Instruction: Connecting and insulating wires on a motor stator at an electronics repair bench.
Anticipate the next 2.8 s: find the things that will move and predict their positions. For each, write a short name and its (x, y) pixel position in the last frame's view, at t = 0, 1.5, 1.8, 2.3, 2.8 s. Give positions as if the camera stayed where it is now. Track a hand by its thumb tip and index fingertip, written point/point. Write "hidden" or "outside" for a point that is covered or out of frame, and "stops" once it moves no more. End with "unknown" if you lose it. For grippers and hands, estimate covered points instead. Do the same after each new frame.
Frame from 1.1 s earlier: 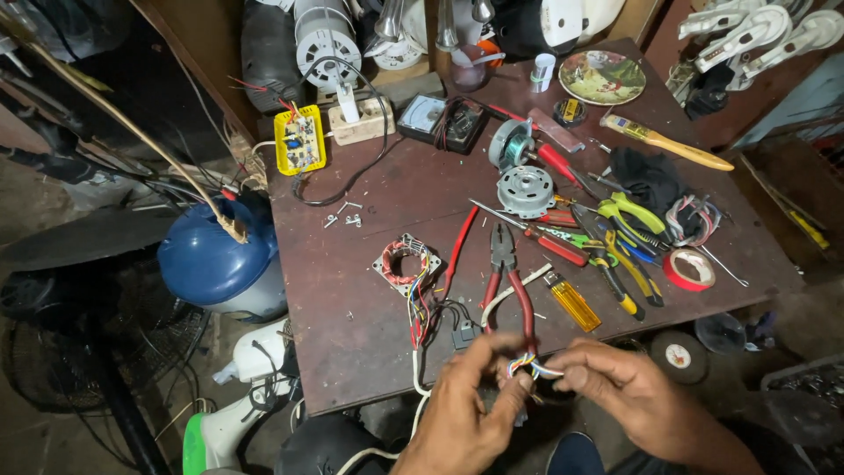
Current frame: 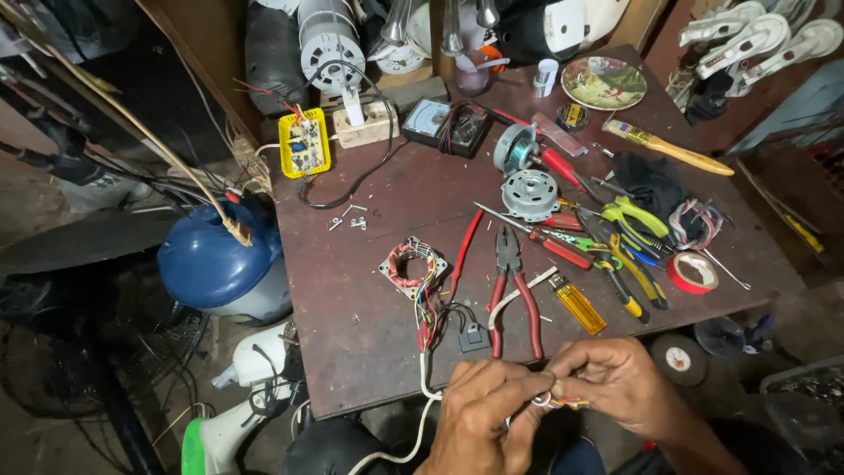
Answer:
bundle of multicolored wires: (547, 401) (534, 376) (515, 362) (537, 371) (535, 367)
left hand: (544, 396)/(553, 379) (547, 387)/(543, 384) (529, 375)/(537, 368) (536, 376)/(540, 363) (532, 375)/(532, 363)
right hand: (553, 391)/(553, 386) (549, 363)/(547, 361) (543, 378)/(535, 358) (561, 380)/(562, 386) (564, 364)/(543, 340)

